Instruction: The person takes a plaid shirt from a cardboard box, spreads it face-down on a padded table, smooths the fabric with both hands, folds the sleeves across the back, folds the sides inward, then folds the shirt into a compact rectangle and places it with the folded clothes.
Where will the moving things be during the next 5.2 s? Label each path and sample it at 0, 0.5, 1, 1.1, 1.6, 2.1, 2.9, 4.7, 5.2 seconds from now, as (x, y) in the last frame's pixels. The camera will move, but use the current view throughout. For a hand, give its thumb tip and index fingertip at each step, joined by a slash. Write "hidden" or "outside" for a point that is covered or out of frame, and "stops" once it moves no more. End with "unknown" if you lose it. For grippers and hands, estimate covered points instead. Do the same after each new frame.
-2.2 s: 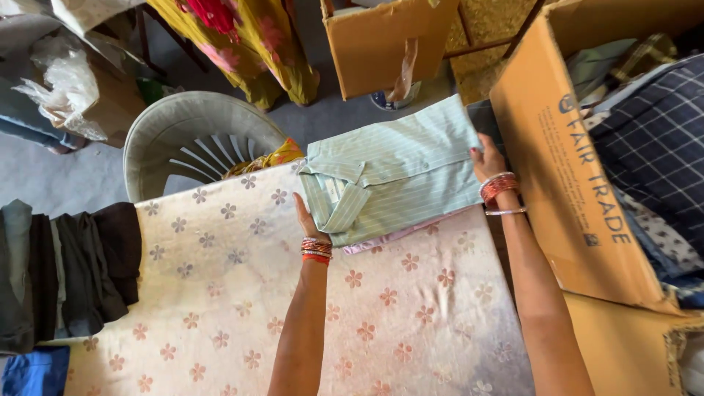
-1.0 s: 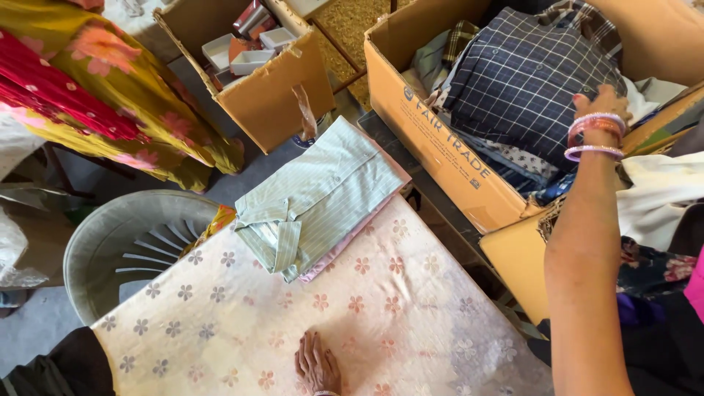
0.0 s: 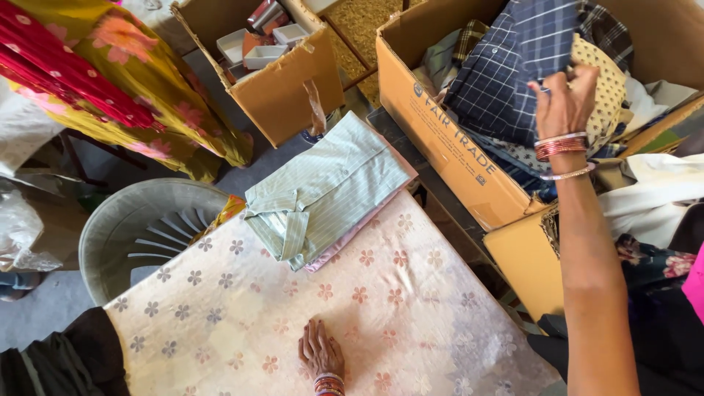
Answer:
navy plaid shirt: (523, 72) (588, 43) (473, 155) (417, 183) (309, 348) outside (205, 366) (365, 234) (460, 145)
left hand: (334, 349)/(321, 332) (329, 327)/(316, 306) (383, 345)/(371, 314) (397, 355)/(370, 311) outside outside outside (50, 242)/(48, 237) (225, 64)/(243, 78)
right hand: (538, 87)/(555, 91) outside outside outside/(636, 17) (399, 227)/(417, 218) outside outside unknown

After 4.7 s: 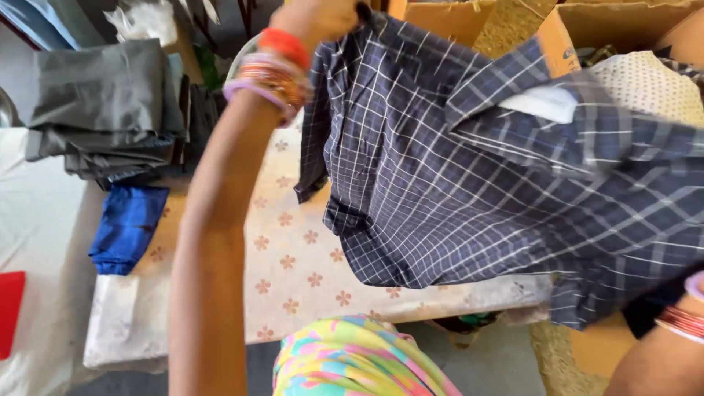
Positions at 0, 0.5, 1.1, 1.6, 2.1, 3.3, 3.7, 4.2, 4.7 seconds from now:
navy plaid shirt: (484, 181) (583, 182) (419, 196) (361, 211) (356, 217) (356, 219) (365, 224) (360, 221) (359, 221)
left hand: (360, 13)/(357, 10) (513, 5)/(510, 23) (293, 107)/(297, 96) (217, 312)/(211, 312) (277, 304)/(260, 290) (273, 294)/(271, 285) (264, 277)/(275, 273) (285, 310)/(266, 273) (272, 342)/(269, 322)

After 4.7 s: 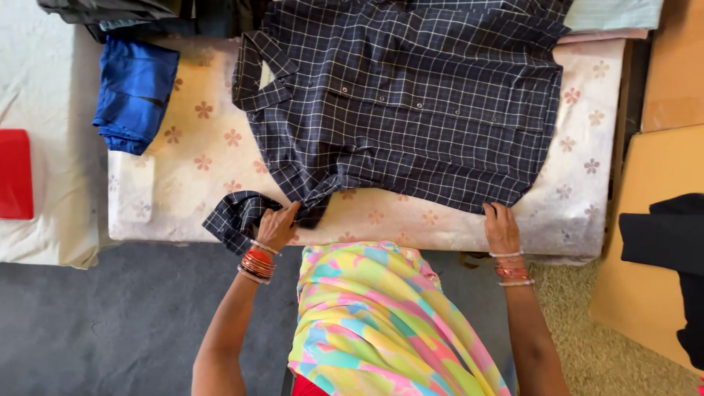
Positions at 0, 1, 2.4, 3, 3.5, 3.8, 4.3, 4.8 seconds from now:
navy plaid shirt: (412, 105) (400, 125) (416, 132) (422, 124) (422, 124) (415, 121) (409, 120) (410, 121)
left hand: (298, 224)/(294, 204) (270, 174)/(244, 172) (274, 173)/(271, 156) (321, 160)/(294, 139) (319, 160)/(291, 137) (325, 161)/(305, 137) (347, 175)/(332, 151) (340, 177)/(325, 152)
right hand: (489, 217)/(487, 203) (490, 236)/(484, 220) (504, 239)/(498, 224) (482, 193)/(510, 178) (520, 174)/(532, 181) (518, 171)/(526, 180) (514, 169)/(522, 177) (514, 130)/(527, 136)

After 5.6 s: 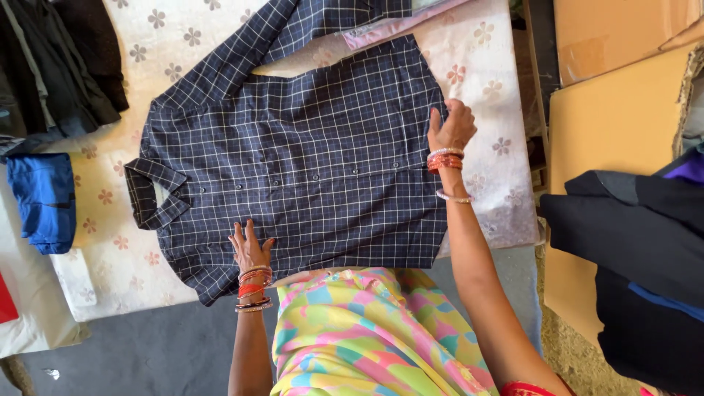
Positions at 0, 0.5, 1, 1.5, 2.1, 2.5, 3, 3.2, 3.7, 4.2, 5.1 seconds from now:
navy plaid shirt: (303, 176) (302, 183) (300, 188) (301, 190) (304, 186) (306, 169) (312, 155) (313, 152) (329, 162) (319, 172) (308, 174)
left hand: (273, 240)/(249, 220) (273, 243)/(251, 225) (268, 247)/(246, 229) (269, 249)/(245, 228) (269, 254)/(244, 215) (277, 246)/(248, 207) (284, 237)/(253, 207) (276, 236)/(255, 216) (207, 280)/(191, 283) (204, 280)/(203, 283) (184, 286)/(179, 280)
right hand: (434, 107)/(447, 98) (405, 70)/(417, 66) (375, 94)/(387, 75) (403, 93)/(426, 64) (322, 239)/(327, 203) (456, 210)/(487, 195) (447, 234)/(466, 233) (449, 229)/(466, 226) (454, 220)/(459, 211) (165, 159)/(163, 160) (142, 128)/(134, 130)

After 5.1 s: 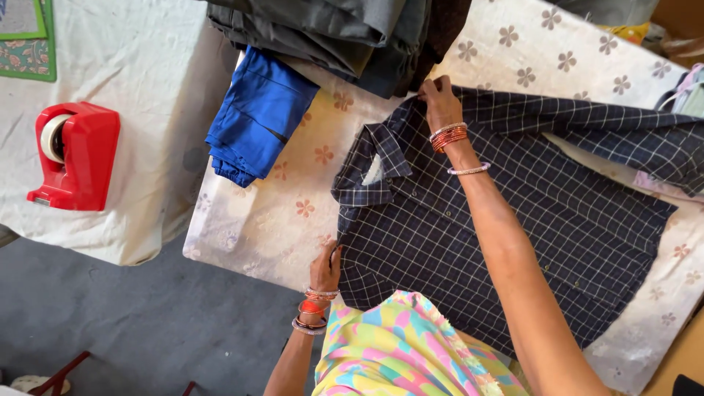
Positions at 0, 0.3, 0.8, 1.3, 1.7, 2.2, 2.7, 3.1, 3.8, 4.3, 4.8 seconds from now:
navy plaid shirt: (500, 231) (505, 216) (500, 232) (507, 240) stops
left hand: (337, 249)/(335, 241) (338, 237)/(332, 229) (351, 205)/(337, 205) (388, 227)/(381, 220) (414, 247)/(407, 214) (461, 295)/(472, 268) (444, 314)/(438, 268) (414, 264)/(396, 241) (403, 243)/(403, 218) (406, 232)/(410, 208) (411, 252)/(420, 225)
right hand: (430, 92)/(424, 89) (425, 86)/(423, 79) (402, 259)/(409, 241) (429, 285)/(452, 261) (559, 333)/(589, 332) (498, 305)/(530, 295) (537, 340)/(574, 340) (528, 338)/(563, 335) (457, 316)/(469, 293) (411, 309)/(400, 287) (427, 303)/(424, 271)

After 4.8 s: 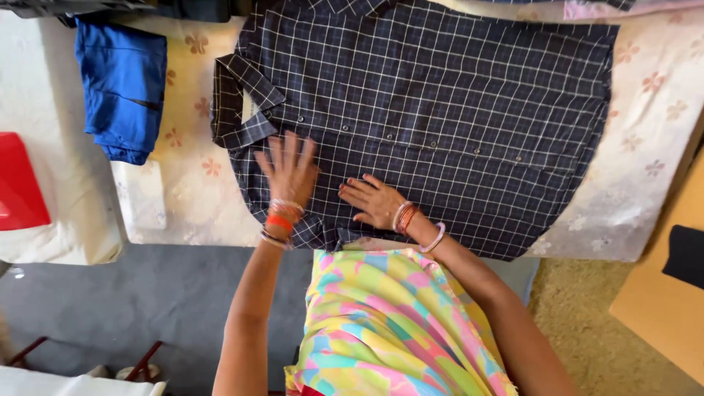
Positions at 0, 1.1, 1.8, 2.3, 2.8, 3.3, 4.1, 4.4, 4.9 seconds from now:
navy plaid shirt: (416, 132) (407, 140) (403, 139) (403, 139) (403, 139) (403, 139) (403, 139) (406, 142) (405, 126)
left hand: (321, 177)/(315, 146) (334, 252)/(348, 241) (343, 193)/(334, 166) (343, 174)/(328, 148) (358, 86)/(346, 57) (362, 79)/(333, 50) (408, 39)/(406, 7) (409, 35)/(407, 5) (450, 50)/(443, 14)
right hand: (353, 219)/(341, 191) (356, 190)/(342, 169) (447, 198)/(471, 176) (493, 181)/(530, 174) (502, 105)/(530, 77) (549, 96)/(594, 75) (562, 71)/(576, 56) (575, 98)/(598, 100) (584, 80)/(595, 86)

